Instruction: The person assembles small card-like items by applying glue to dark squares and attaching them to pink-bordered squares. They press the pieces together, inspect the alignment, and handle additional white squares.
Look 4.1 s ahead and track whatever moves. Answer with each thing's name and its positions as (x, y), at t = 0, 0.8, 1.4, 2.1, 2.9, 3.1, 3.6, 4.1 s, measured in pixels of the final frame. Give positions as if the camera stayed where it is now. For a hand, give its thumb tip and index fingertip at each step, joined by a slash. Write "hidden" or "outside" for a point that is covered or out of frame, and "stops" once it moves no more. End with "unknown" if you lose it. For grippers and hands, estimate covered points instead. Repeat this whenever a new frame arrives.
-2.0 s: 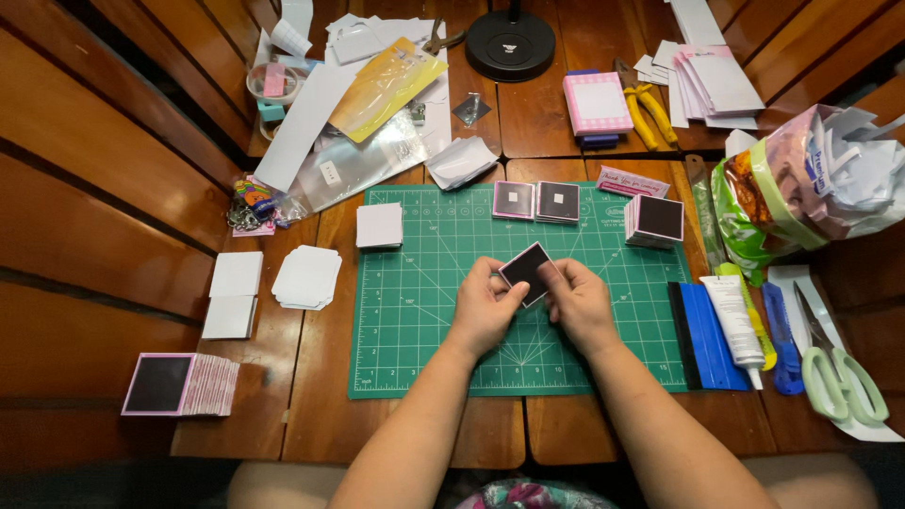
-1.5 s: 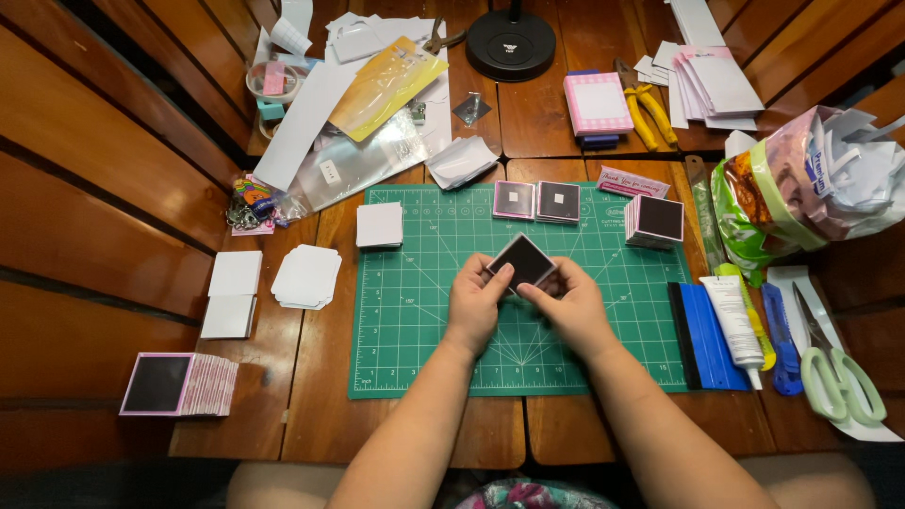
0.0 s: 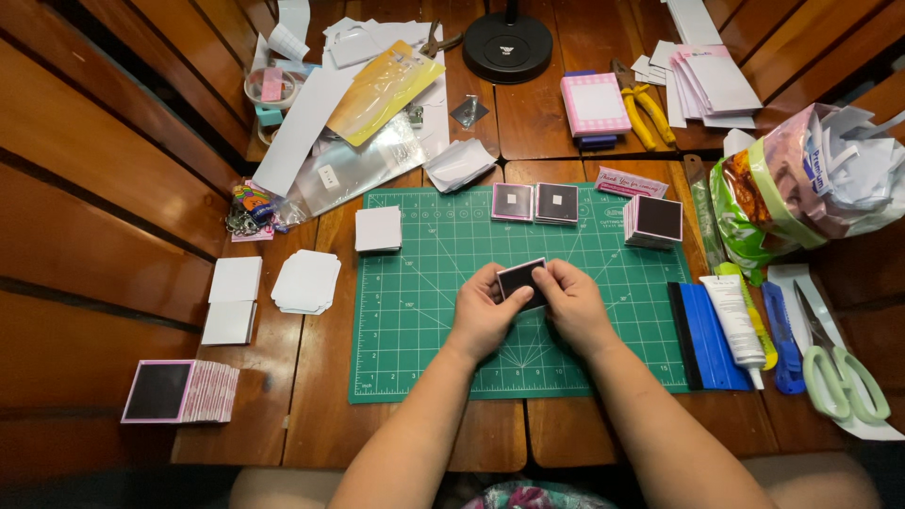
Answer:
left hand: (531, 289)/(518, 283) (534, 294)/(520, 286) (511, 269)/(502, 282) (512, 272)/(500, 282) stops
right hand: (539, 270)/(531, 281) (539, 261)/(527, 272) (549, 280)/(536, 267) (532, 284)/(529, 283) (534, 293)/(530, 285) (539, 292)/(531, 283) (531, 277)/(533, 290) (550, 261)/(540, 282)

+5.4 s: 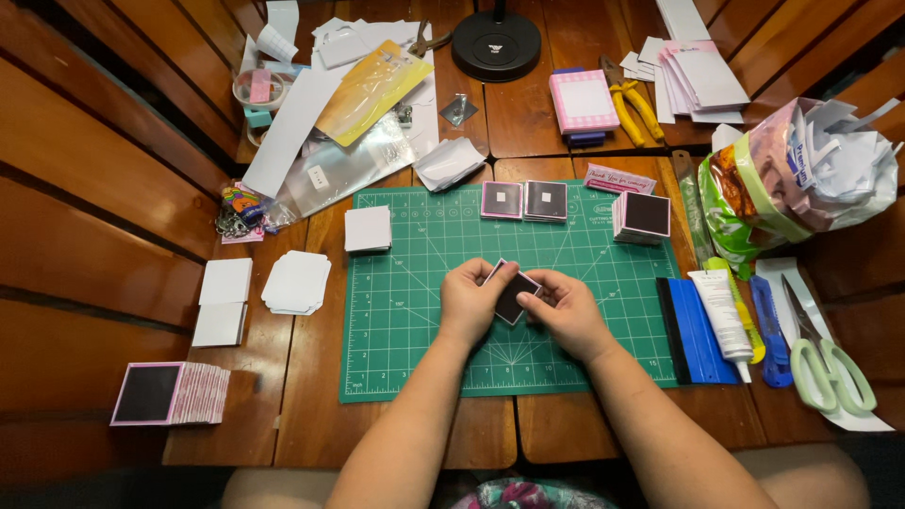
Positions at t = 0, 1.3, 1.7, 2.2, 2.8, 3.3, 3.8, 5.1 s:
pink-bordered photo magnet with black back: (512, 291) (515, 280) (512, 281) (521, 284) (528, 270) (512, 277) stops
left hand: (516, 266)/(501, 280) (506, 276)/(501, 281) (506, 272)/(498, 279) (511, 286)/(502, 259) (499, 270)/(506, 283) (521, 279)/(509, 289) (530, 274)/(513, 273) (527, 277)/(512, 274)
right hand: (518, 295)/(515, 277) (527, 294)/(522, 272) (525, 279)/(519, 273) (543, 273)/(531, 264) (529, 277)/(533, 276) (524, 278)/(517, 285) stops

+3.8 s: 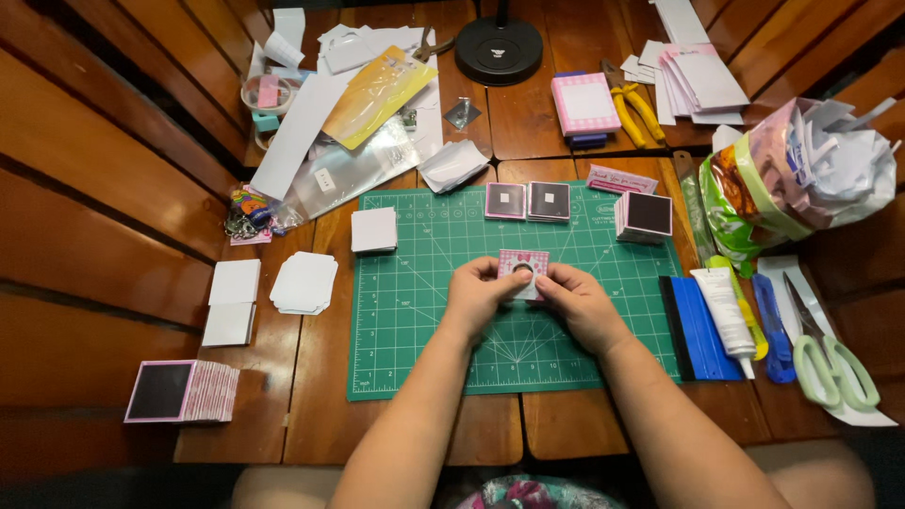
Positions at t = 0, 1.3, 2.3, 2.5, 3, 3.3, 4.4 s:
pink-bordered photo magnet with black back: (522, 274) (522, 278) (670, 198) (688, 191) (651, 211) (638, 219) (638, 219)
left hand: (536, 273)/(519, 273) (533, 276)/(518, 273) (494, 255)/(498, 264) (496, 260)/(497, 265) (495, 264)/(497, 267) (494, 267)/(492, 266) (321, 291)/(285, 276)
right hand: (539, 273)/(530, 277) (534, 277)/(526, 278) (675, 210)/(684, 204) (700, 197)/(712, 193) (661, 227)/(659, 222) (639, 251)/(631, 236) (557, 282)/(553, 280)

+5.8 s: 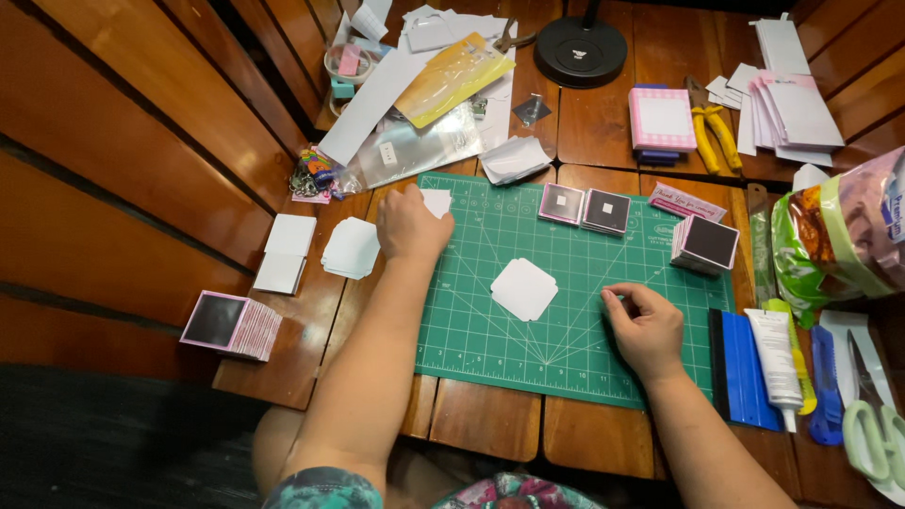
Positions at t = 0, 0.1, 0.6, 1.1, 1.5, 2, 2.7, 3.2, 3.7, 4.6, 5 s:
white card with notched corners: (523, 288) (523, 288) (523, 288) (523, 288) (523, 288) (523, 288) (528, 288) (532, 287) (560, 266) stops
white square card: (436, 204) (436, 204) (427, 202) (426, 195) (587, 282) (601, 300) (593, 302) (589, 305) (589, 295) stops
left hand: (448, 217)/(421, 205) (445, 213)/(421, 203) (438, 211)/(410, 198) (442, 204)/(414, 205) (596, 299)/(567, 285) (543, 297)/(498, 258) (546, 312)/(498, 271) (542, 301)/(517, 263) (543, 265)/(545, 260) (557, 269)/(560, 267) (561, 271)/(564, 269)
right hand: (607, 292)/(605, 289) (606, 291)/(604, 289) (605, 291)/(603, 289) (605, 291)/(604, 289) (626, 295)/(618, 273) (617, 295)/(616, 269) (595, 301)/(604, 281) (595, 301)/(599, 290) (545, 292)/(560, 269) (558, 281)/(564, 269) (560, 283)/(568, 269)

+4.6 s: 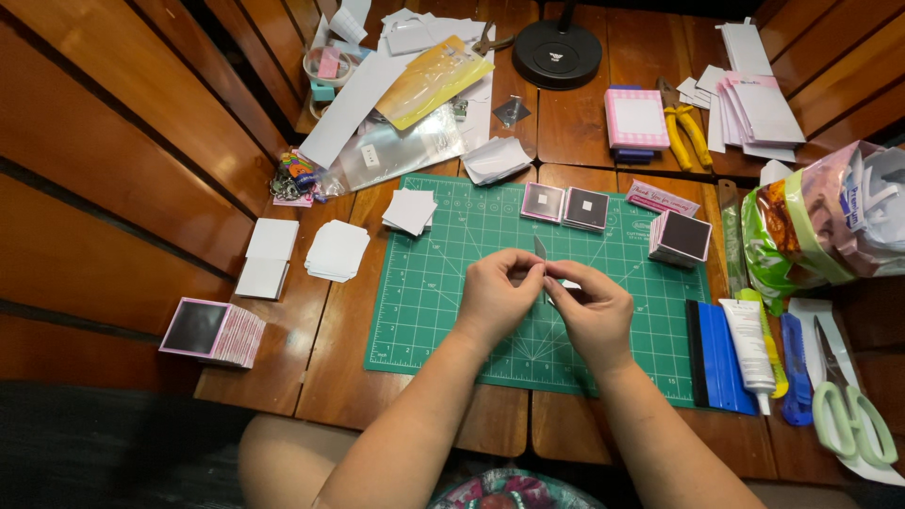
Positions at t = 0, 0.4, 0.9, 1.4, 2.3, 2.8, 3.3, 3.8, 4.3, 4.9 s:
right hand: (541, 277)/(547, 265) (543, 280)/(550, 266) (545, 281)/(553, 269) (545, 282)/(554, 270) (547, 280)/(556, 269) (546, 279)/(555, 271) (547, 281)/(556, 271) (546, 281)/(554, 272) (559, 276)/(557, 271) (560, 272)/(558, 272)

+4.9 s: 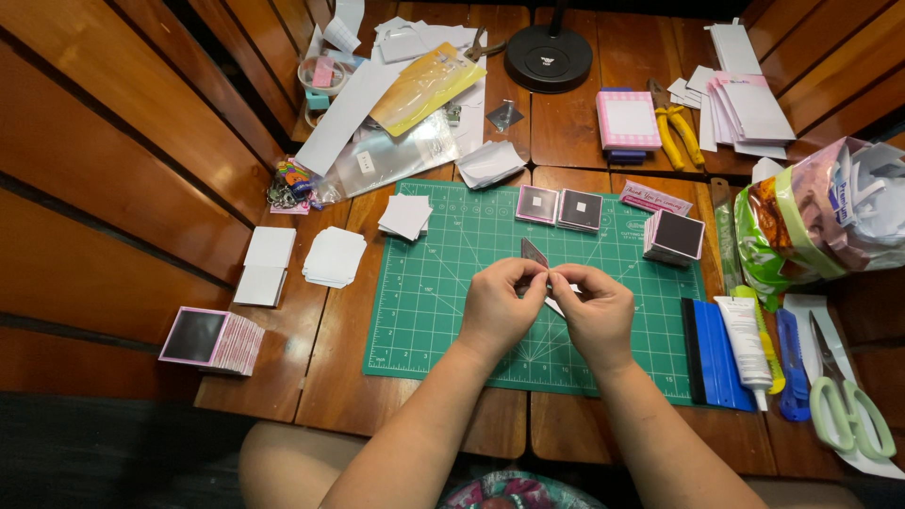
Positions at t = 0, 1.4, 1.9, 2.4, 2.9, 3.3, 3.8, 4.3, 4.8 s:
white card with notched corners: (536, 262) (536, 261) (538, 260) (536, 260) (538, 262) (540, 261) (545, 262) (550, 268) (552, 274)

